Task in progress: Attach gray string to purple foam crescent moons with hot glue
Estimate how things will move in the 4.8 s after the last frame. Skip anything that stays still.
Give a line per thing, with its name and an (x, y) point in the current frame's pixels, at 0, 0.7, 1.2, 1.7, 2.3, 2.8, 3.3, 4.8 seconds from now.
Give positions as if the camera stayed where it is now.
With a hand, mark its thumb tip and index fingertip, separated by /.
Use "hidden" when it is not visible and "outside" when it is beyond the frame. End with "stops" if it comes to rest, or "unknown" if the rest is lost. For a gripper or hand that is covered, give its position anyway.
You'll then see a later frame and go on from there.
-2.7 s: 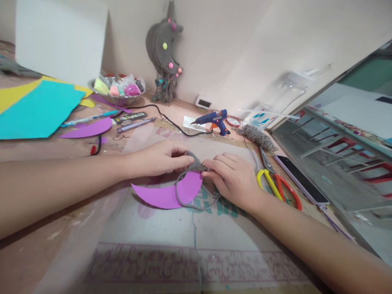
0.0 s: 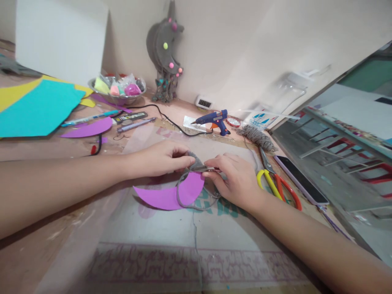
purple foam crescent with gray-wrapped tip: (184, 194) (184, 194) (184, 194) (184, 195) (184, 197) (184, 197) (184, 194) (189, 187)
small metal thread snips: (208, 170) (208, 170) (208, 170) (209, 170) (208, 170) (208, 170) (212, 167) (218, 166)
right hand: (204, 173)/(206, 167) (203, 174)/(206, 167) (203, 174)/(206, 168) (203, 174)/(206, 168) (203, 175)/(206, 167) (203, 174)/(206, 167) (208, 170)/(209, 165) (203, 165)/(206, 174)

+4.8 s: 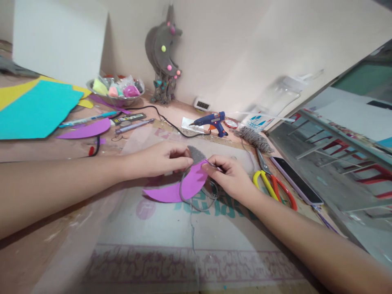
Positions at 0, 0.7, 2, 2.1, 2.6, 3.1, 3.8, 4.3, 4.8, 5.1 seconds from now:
left hand: (192, 163)/(184, 170) (194, 161)/(183, 169) (191, 160)/(182, 170) (191, 158)/(181, 169) (194, 161)/(183, 169) (189, 160)/(185, 168) (186, 162)/(191, 163) (192, 160)/(184, 168) stops

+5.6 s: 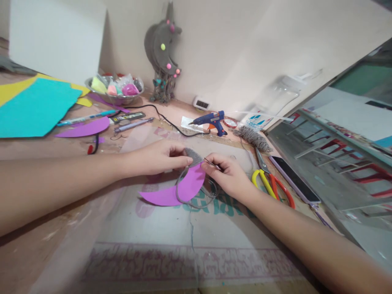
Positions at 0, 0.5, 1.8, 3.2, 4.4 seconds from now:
small metal thread snips: (213, 165) (212, 164) (206, 164) (205, 167) (204, 168)
right hand: (201, 165)/(205, 172) (201, 165)/(205, 172) (203, 168)/(201, 163) (201, 170)/(200, 167) (199, 172)/(200, 167)

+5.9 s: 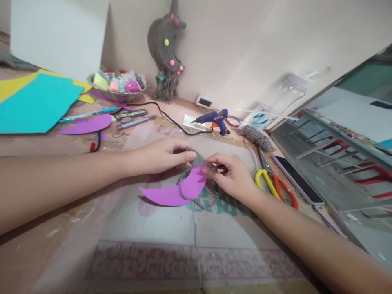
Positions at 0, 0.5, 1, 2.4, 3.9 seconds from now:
right hand: (202, 170)/(205, 168) (204, 164)/(207, 172) (204, 165)/(207, 171) (207, 168)/(205, 161) (207, 167)/(205, 162)

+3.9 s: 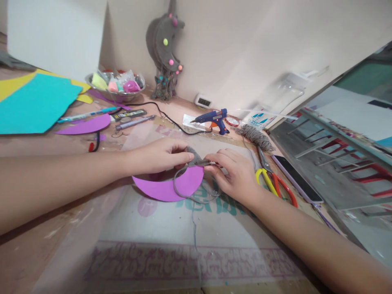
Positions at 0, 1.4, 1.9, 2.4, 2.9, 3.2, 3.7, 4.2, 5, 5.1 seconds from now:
small metal thread snips: (209, 163) (217, 165) (218, 165) (216, 163) (219, 160) (218, 161) (213, 164) (209, 167) stops
left hand: (194, 157)/(184, 166) (196, 160)/(186, 166) (193, 164)/(187, 167) (191, 172)/(186, 172) (193, 174)/(188, 172) (193, 168)/(187, 172) (193, 159)/(183, 167) stops
right hand: (206, 167)/(205, 162) (204, 168)/(204, 170) (204, 166)/(205, 171) (202, 165)/(206, 172) (205, 163)/(209, 170) (204, 164)/(208, 171) (204, 170)/(203, 159) (206, 171)/(203, 164) stops

